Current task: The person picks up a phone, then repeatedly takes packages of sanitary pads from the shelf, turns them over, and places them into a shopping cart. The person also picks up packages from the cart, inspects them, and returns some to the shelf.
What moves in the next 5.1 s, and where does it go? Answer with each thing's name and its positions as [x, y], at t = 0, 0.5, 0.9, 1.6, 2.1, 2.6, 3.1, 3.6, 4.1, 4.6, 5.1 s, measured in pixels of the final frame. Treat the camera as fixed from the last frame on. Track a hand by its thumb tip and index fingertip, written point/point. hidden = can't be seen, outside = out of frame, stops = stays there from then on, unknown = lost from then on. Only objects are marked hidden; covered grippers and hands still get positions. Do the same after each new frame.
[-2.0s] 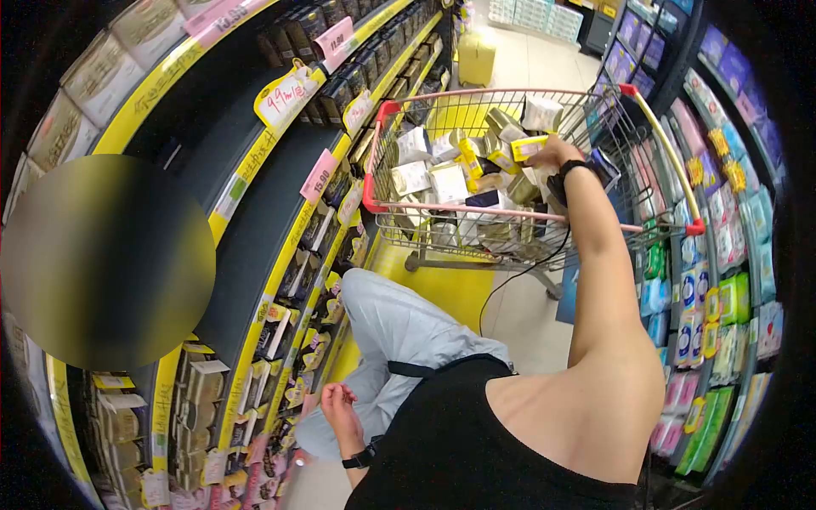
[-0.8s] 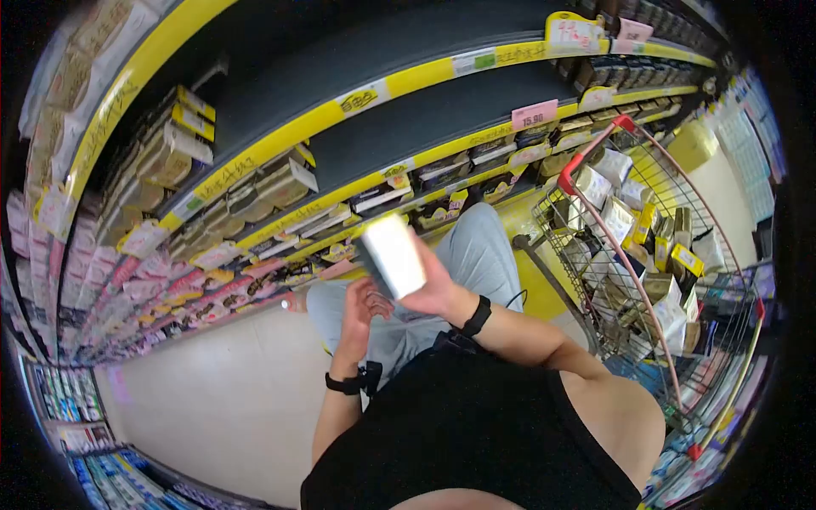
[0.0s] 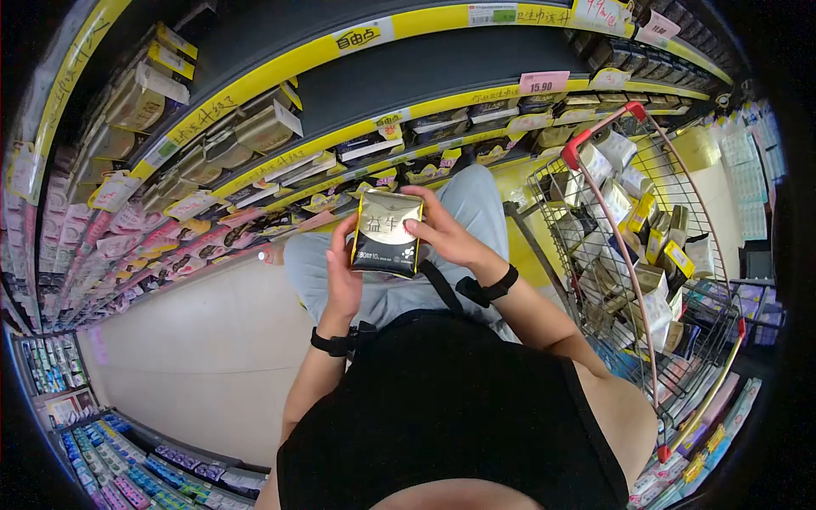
gold and black pad pack with yellow sides: [388, 233] [399, 169] outside [366, 86] [372, 78] [313, 110] stops
gold and black pad pack with yellow sides: hidden hidden hidden hidden hidden hidden hidden hidden hidden [660, 251] [673, 217]
left hand: [327, 246]/[356, 216] [314, 265]/[342, 240] [315, 273]/[338, 268] [339, 278]/[340, 272] [328, 284]/[322, 277] [293, 292]/[292, 288] [310, 289]/[311, 289] [330, 289]/[331, 289] [404, 241]/[402, 241] [398, 259]/[399, 261] [410, 255]/[410, 256]
right hand: [407, 223]/[401, 193] [410, 141]/[393, 112] outside [378, 86]/[377, 56] [389, 77]/[383, 50] [323, 111]/[318, 78] [326, 110]/[321, 75] [498, 94]/[489, 84] [668, 263]/[681, 256] [671, 264]/[678, 263] [677, 233]/[690, 222]

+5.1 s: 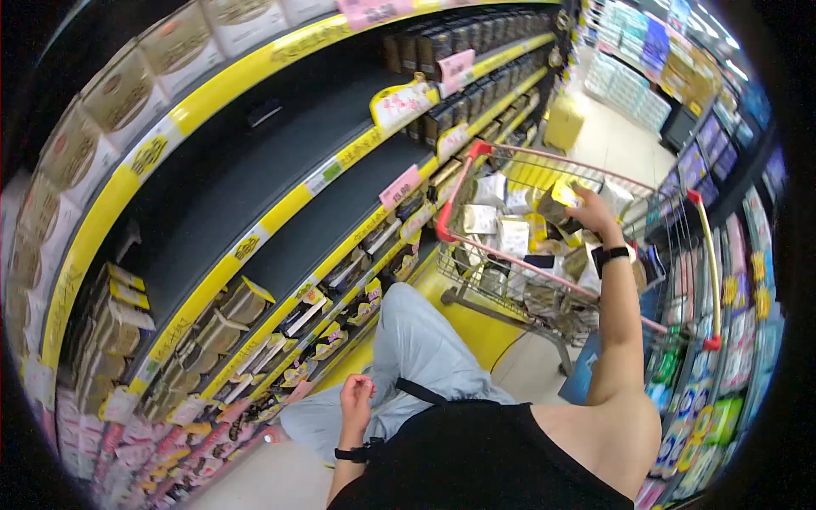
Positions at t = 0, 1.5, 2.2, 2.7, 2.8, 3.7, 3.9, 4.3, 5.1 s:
gold and black pad pack with yellow sides: [558, 201] [360, 359] [351, 366] [361, 382] [353, 388] [317, 317] [294, 262] [272, 253] hidden
left hand: [369, 381]/[370, 382] [366, 392]/[335, 366] [348, 399]/[324, 386] [358, 402]/[338, 387] [351, 401]/[327, 387] [341, 396]/[333, 386] [350, 397]/[350, 391] [359, 397]/[358, 392] [355, 386]/[353, 383]
right hand: [568, 211]/[574, 191] [371, 348]/[358, 339] [352, 354]/[342, 346] [374, 397]/[341, 366] [373, 396]/[340, 365] [328, 326]/[314, 294] [304, 268]/[284, 245] [275, 247]/[267, 233] [254, 277]/[241, 266]

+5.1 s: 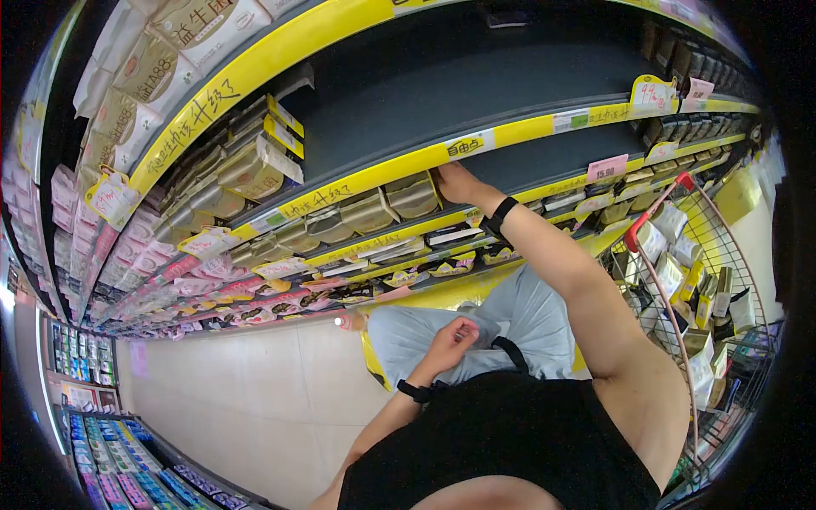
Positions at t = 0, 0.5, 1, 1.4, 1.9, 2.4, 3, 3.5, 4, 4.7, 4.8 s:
gold and blue pad pack with white back: hidden hidden hidden [691, 346] [692, 342] [709, 242] [424, 333] [455, 308] [490, 303] [487, 321] [488, 322]
left hand: [476, 333]/[475, 328] [474, 331]/[475, 328] [492, 337]/[498, 324] [486, 353]/[493, 333] [479, 348]/[486, 331] [475, 338]/[477, 325] [392, 352]/[431, 326] [466, 337]/[412, 306] [470, 334]/[457, 328] [477, 359]/[457, 358] [480, 361]/[462, 357]
right hand: [434, 175]/[425, 157] [571, 213]/[569, 198] [751, 285]/[737, 277] [690, 337]/[697, 345] [694, 334]/[698, 339] [732, 249]/[718, 228] [443, 327]/[421, 308] [485, 285]/[470, 272] [511, 273]/[505, 272] [492, 296]/[488, 286] [492, 299]/[487, 289]

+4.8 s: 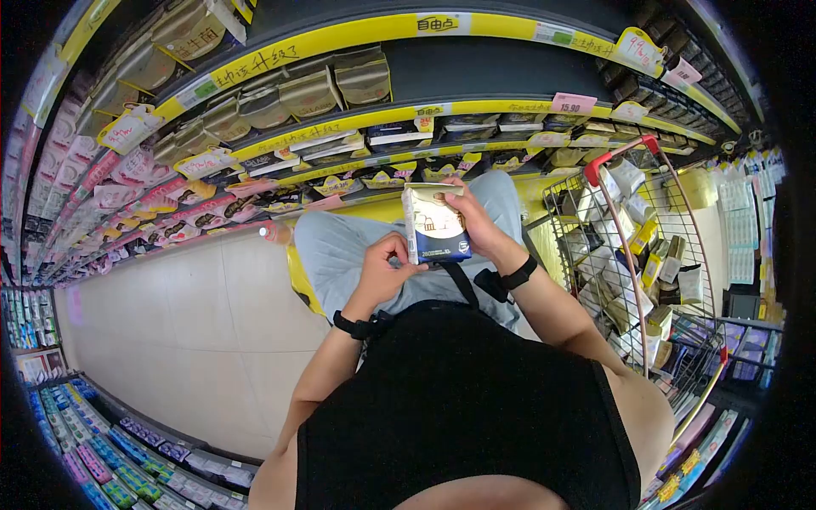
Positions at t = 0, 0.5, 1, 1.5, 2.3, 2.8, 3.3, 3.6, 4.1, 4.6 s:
gold and blue pad pack with white back: [436, 223] [475, 140] [468, 54] [434, 44] hidden hidden hidden hidden hidden hidden
gold and blue pad pack with white back: [623, 269] [623, 269] [623, 269] [623, 269] [623, 269] [623, 269] [623, 269] [623, 269] [623, 269] [649, 223]
left hand: [425, 268]/[403, 262] [403, 254]/[394, 258] [391, 281]/[382, 276] [385, 294]/[379, 287] [397, 280]/[393, 272] [398, 271]/[393, 262] [409, 295]/[405, 283] [430, 308]/[426, 300] [419, 290]/[413, 283] [415, 280]/[411, 271]
right hand: [443, 196]/[437, 186] [483, 126]/[485, 117] [469, 56]/[486, 33] [439, 45]/[443, 31] [371, 51]/[365, 43] [479, 90]/[474, 87] [461, 176]/[451, 173] [562, 169]/[556, 162] [628, 277]/[631, 271] [660, 230]/[665, 208]

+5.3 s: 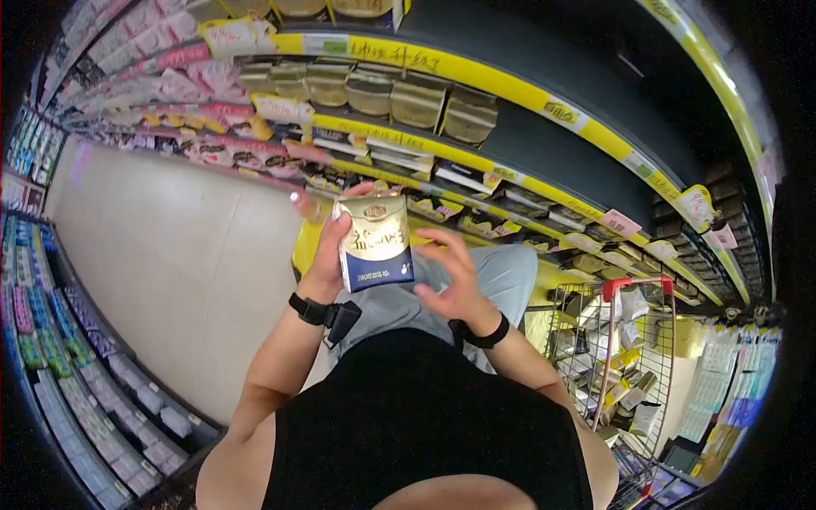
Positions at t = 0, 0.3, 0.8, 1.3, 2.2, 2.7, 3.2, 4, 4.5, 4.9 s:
gold and blue pad pack with white back: [375, 241] [405, 250] [472, 273] [553, 174] [513, 135] stops
gold and blue pad pack with white back: hidden hidden hidden hidden hidden hidden hidden [645, 387] [632, 294] [440, 311]
left hand: [349, 212]/[373, 186] [379, 221]/[409, 195] [477, 269]/[477, 230] [421, 260]/[419, 250] [418, 267]/[419, 260] [428, 274]/[429, 274] [454, 267]/[453, 269] [441, 281]/[440, 279] [476, 295]/[482, 268] [412, 322]/[434, 283]
right hand: [415, 285]/[420, 248] [432, 302]/[431, 270] [479, 282]/[481, 253] [546, 184]/[564, 166] [511, 153]/[527, 132] [648, 259]/[645, 254] [632, 427]/[627, 433] [649, 380]/[650, 386] [666, 324]/[661, 324] [473, 272]/[475, 270]

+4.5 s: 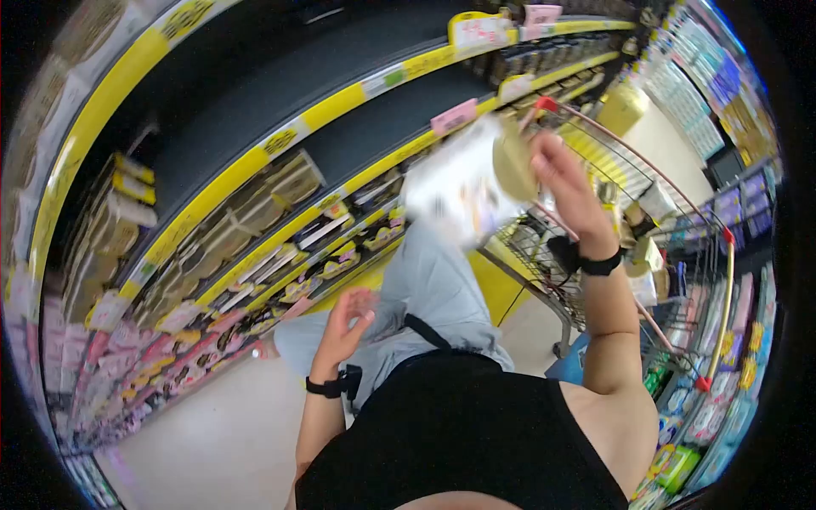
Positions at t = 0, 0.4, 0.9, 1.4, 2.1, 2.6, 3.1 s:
gold and blue pad pack with white back: [469, 182] [348, 360] [371, 299] [377, 287] [376, 225] [336, 129] hidden
left hand: [376, 316]/[366, 290] [333, 387]/[342, 338] [355, 313]/[353, 288] [368, 315]/[346, 289] [366, 318]/[349, 298] [360, 330]/[349, 318] [369, 336]/[361, 319]
right hand: [532, 161]/[531, 165] [334, 318]/[338, 312] [382, 254]/[383, 249] [381, 279]/[377, 247] [378, 221]/[388, 190] [337, 120]/[343, 95] [305, 149]/[298, 135]

